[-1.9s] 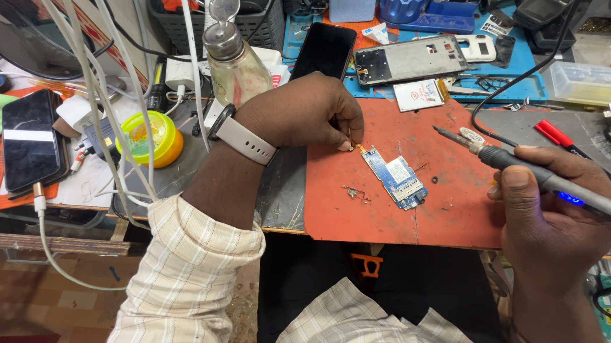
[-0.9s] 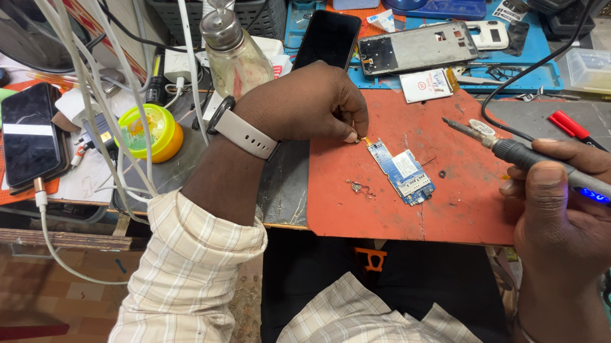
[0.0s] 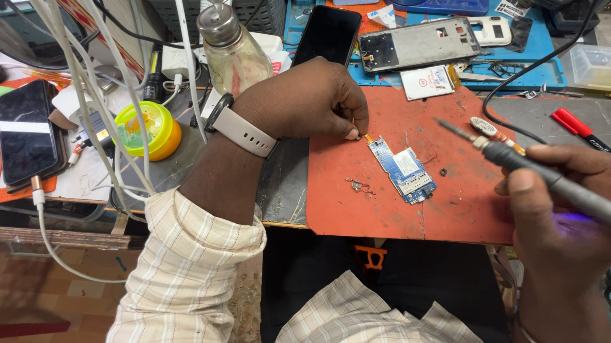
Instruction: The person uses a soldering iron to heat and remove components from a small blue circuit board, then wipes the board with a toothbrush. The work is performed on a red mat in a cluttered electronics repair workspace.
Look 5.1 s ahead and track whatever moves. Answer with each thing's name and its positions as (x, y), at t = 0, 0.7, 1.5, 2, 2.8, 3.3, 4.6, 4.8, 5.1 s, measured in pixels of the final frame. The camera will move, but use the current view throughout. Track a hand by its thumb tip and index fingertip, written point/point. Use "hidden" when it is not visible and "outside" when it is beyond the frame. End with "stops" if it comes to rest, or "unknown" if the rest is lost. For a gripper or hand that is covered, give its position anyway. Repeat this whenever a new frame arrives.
grey soldering iron: (539, 174) (503, 200) (501, 199) (500, 201) (502, 203) (501, 201) (496, 203) (497, 204) (525, 200)
right hand: (521, 172)/(538, 163) (464, 184)/(482, 163) (464, 188)/(478, 168) (459, 188)/(471, 165) (458, 188)/(474, 168) (459, 184)/(475, 165) (457, 190)/(470, 170) (461, 192)/(475, 173) (497, 190)/(510, 176)

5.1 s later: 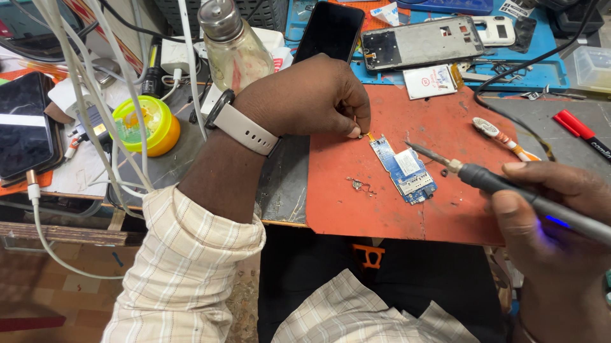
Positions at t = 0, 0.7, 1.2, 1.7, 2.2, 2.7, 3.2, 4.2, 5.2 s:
grey soldering iron: (530, 200) (530, 200) (535, 198) (540, 197) (542, 199) (567, 178) (551, 194) (563, 184) (560, 158)
small blue circuit board: (405, 171) (404, 171) (404, 172) (406, 173) (406, 173) (406, 173) (406, 173) (409, 172) (391, 180)
left hand: (354, 135)/(360, 128) (352, 134)/(359, 128) (352, 137)/(359, 129) (365, 108)/(369, 101) (374, 97)/outside (386, 127)/(382, 92) (377, 138)/(363, 116) (374, 152)/(372, 139) (366, 167)/(379, 140)
right hand: (502, 189)/(515, 176) (515, 204)/(513, 183) (523, 204)/(522, 187) (526, 206)/(527, 185) (521, 203)/(523, 184) (553, 195)/(567, 156) (517, 190)/(540, 185) (566, 197)/(553, 183) (579, 191)/(562, 172)

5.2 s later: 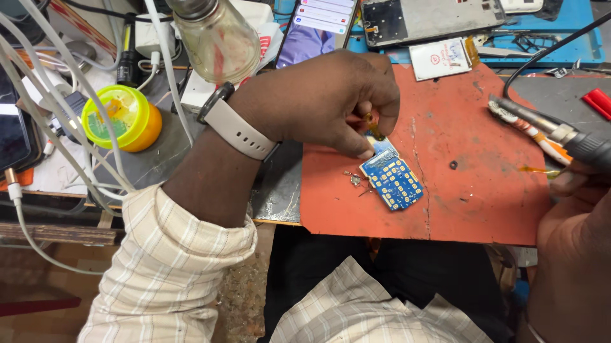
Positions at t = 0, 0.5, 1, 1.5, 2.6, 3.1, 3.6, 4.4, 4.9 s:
grey soldering iron: (587, 148) (576, 169) (563, 206) (558, 210) (527, 215) (525, 205) outside outside outside
small blue circuit board: (390, 176) (404, 170) (417, 155) (418, 153) (417, 156) (417, 157) (428, 150) (422, 156) (422, 150)
left hand: (364, 159)/(378, 130) (376, 148)/(378, 124) (380, 155)/(365, 123) (375, 157)/(360, 126) (375, 157)/(362, 127) (373, 158)/(359, 129) (376, 151)/(366, 123) (372, 157)/(361, 129) (375, 151)/(362, 123)
right hand: (607, 186)/(588, 162) (554, 184)/(580, 171) (556, 204)/(558, 203) (532, 200)/(549, 197) (487, 197)/(515, 184) (495, 194)/(517, 179) outside outside (594, 94)/outside

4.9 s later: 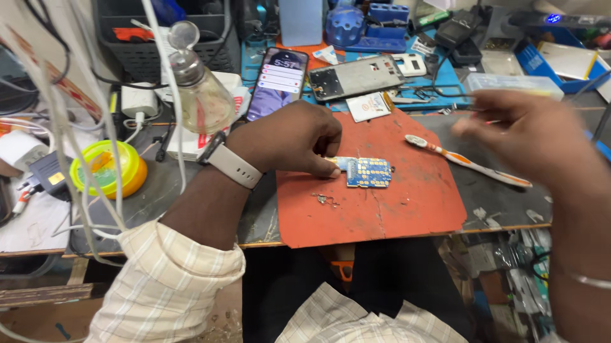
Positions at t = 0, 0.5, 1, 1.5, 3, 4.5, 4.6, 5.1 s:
white and orange toothbrush: (465, 161) hidden hidden hidden (357, 115) (366, 120) (366, 119) (372, 116)
right hand: (466, 129)/(484, 103) outside outside (524, 112)/(524, 104) (357, 165)/(346, 167) (369, 163)/(358, 175) (370, 163)/(354, 171) (366, 159)/(355, 162)

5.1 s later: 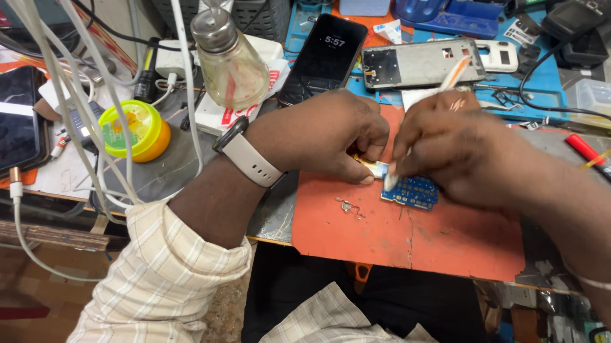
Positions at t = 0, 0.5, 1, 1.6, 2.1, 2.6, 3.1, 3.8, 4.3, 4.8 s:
white and orange toothbrush: (434, 114) (438, 110) (423, 124) (419, 121) (425, 117) (424, 119) (428, 123) (435, 126) (415, 126) (447, 120)
right hand: (417, 170)/(402, 172) (420, 171)/(405, 173) (417, 178)/(403, 185) (411, 176)/(393, 183) (414, 175)/(395, 178) (411, 169)/(393, 181) (416, 170)/(396, 180) (422, 174)/(401, 182) (418, 172)/(398, 180) (420, 171)/(404, 177)

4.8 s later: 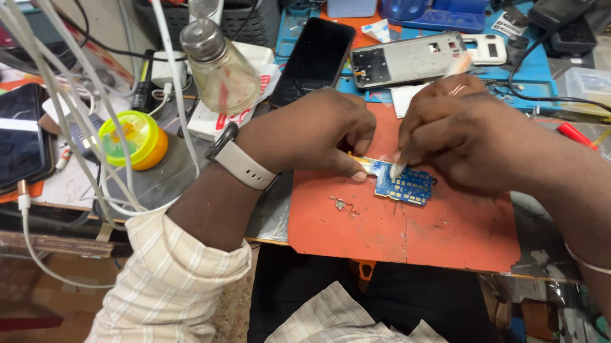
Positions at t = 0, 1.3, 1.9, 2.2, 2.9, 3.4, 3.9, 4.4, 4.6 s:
white and orange toothbrush: (434, 112) (443, 128) (439, 135) (432, 136) (432, 132) (419, 122) (429, 120) (419, 122) (454, 107)
right hand: (411, 164)/(395, 171) (430, 179)/(420, 186) (440, 185)/(419, 199) (437, 192)/(421, 200) (434, 186)/(414, 197) (421, 176)/(400, 186) (425, 172)/(406, 183) (428, 170)/(405, 178) (426, 168)/(406, 172)

